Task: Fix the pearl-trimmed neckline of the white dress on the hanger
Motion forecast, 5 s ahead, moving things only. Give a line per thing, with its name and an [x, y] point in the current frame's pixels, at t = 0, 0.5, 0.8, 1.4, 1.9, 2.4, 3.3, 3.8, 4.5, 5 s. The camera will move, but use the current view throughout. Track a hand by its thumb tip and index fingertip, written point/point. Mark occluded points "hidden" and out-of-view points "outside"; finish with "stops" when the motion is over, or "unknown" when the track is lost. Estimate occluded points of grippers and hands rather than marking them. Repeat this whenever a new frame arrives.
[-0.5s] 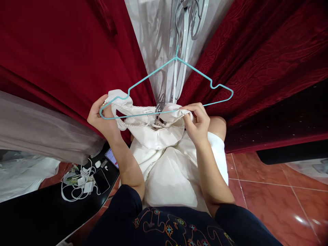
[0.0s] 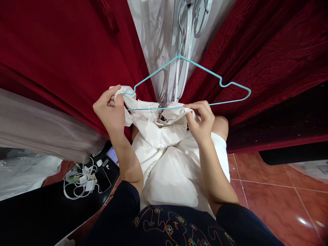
left hand: [120, 92]/[120, 87] [146, 99]/[140, 92] [154, 104]/[160, 104] [139, 103]/[149, 114] [146, 103]/[151, 116] [147, 102]/[152, 115] [158, 107]/[159, 109] [141, 105]/[135, 98] [114, 96]/[116, 91] [143, 119]/[144, 116]
right hand: [186, 110]/[183, 109] [187, 110]/[185, 108] [188, 110]/[184, 109] [229, 107]/[229, 105] [251, 87]/[259, 88] [219, 81]/[224, 84] [177, 107]/[180, 111] [177, 108]/[181, 111] [181, 108]/[186, 113] [176, 109]/[182, 113]

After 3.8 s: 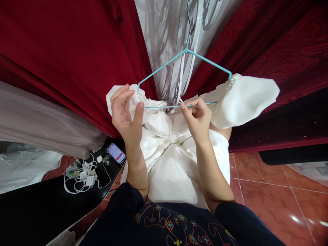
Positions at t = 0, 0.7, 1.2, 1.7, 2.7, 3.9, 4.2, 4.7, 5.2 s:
turquoise clothes hanger: [183, 82] [185, 82] [185, 83] [184, 82] [177, 83] [186, 82] [188, 82] stops
left hand: [145, 100]/[139, 93] [116, 91]/[118, 86] [145, 115]/[146, 113] [154, 107]/[158, 107] [148, 109]/[153, 108] [153, 111]/[149, 106] [125, 108]/[124, 109] [137, 83]/[136, 83] [158, 104]/[157, 104]
right hand: [181, 105]/[185, 109] [185, 105]/[190, 110] [180, 106]/[186, 110] [179, 107]/[183, 108] [244, 84]/[240, 76] [189, 109]/[185, 108] [193, 106]/[189, 106] stops

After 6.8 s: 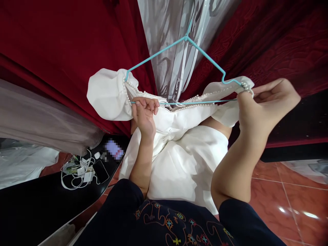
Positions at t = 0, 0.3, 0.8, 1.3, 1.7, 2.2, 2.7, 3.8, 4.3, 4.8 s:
left hand: [138, 98]/[144, 106] [140, 97]/[146, 106] [141, 96]/[147, 105] [154, 102]/[159, 105] [145, 101]/[135, 90] [112, 85]/[118, 80] [140, 105]/[140, 105] [150, 103]/[154, 102] stops
right hand: [236, 91]/[250, 96] [231, 82]/[246, 87] [193, 97]/[196, 96] [184, 103]/[185, 107] [184, 103]/[184, 108] [184, 102]/[187, 108] [178, 103]/[182, 108] [209, 99]/[254, 72] [251, 79]/[242, 75] [238, 106]/[232, 106]

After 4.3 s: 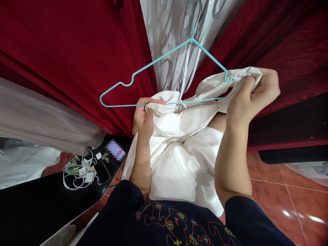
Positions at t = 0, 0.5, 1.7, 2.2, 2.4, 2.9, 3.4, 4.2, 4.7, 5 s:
turquoise clothes hanger: [182, 77] [183, 76] [192, 76] [191, 77] [193, 75] [192, 76] [194, 75] [189, 78] [189, 77] [186, 77]
left hand: [151, 105]/[156, 102] [152, 104]/[155, 102] [138, 108]/[136, 106] [103, 89]/[99, 95] [126, 80]/[119, 82] [154, 86]/[146, 82] [165, 101]/[170, 105] [154, 99]/[159, 106] [151, 98]/[157, 106] [149, 96]/[156, 105]
right hand: [255, 79]/[246, 76] [241, 107]/[235, 107] [198, 103]/[194, 103] [198, 102]/[193, 102] [199, 102]/[195, 102] [199, 102]/[196, 103] [198, 104]/[195, 104] [243, 99]/[242, 100] [274, 82]/[279, 84] [251, 89]/[257, 90]

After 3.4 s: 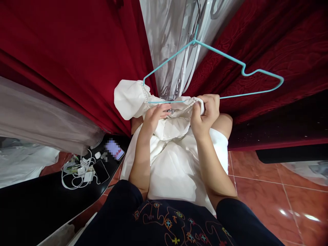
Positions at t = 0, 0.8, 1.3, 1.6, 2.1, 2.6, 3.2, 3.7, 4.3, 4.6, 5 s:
turquoise clothes hanger: [192, 75] [187, 77] [186, 77] [184, 76] [183, 76] [184, 77] [186, 76] [189, 76] [182, 77] stops
white pearl-trimmed dress: [173, 140] [174, 140] [180, 138] [178, 139] [172, 139] [173, 139] stops
left hand: [163, 101]/[169, 105] [152, 98]/[158, 105] [150, 97]/[156, 106] [148, 96]/[154, 104] [147, 96]/[153, 104] [149, 94]/[154, 103] [138, 98]/[136, 93] [123, 89]/[131, 83] [141, 107]/[145, 103] [157, 112]/[162, 105] [154, 102]/[156, 102]
right hand: [196, 103]/[193, 103] [239, 99]/[239, 99] [269, 82]/[275, 84] [247, 89]/[254, 90] [210, 91]/[218, 89] [174, 112]/[176, 103] [181, 109]/[182, 102] [190, 105]/[187, 102] [180, 104]/[177, 105] stops

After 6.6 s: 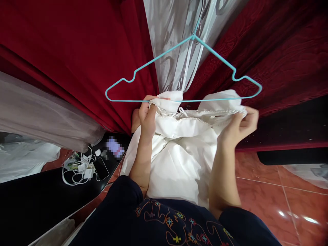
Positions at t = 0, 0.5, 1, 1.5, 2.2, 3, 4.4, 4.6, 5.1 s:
turquoise clothes hanger: [188, 74] [189, 74] [197, 74] [199, 75] [193, 75] [195, 74] [190, 75] stops
left hand: [157, 100]/[158, 102] [157, 101]/[159, 103] [154, 105]/[155, 104] [110, 93]/[108, 91] [116, 81]/[119, 72] [141, 75]/[138, 73] [152, 90]/[154, 106] [153, 90]/[154, 106] [149, 90]/[151, 104]
right hand: [242, 110]/[236, 111] [195, 106]/[189, 102] [201, 99]/[201, 107] [206, 103]/[207, 106] [199, 101]/[200, 109] [197, 103]/[198, 108] [192, 107]/[192, 109] [192, 106]/[192, 108] [218, 112]/[231, 108]

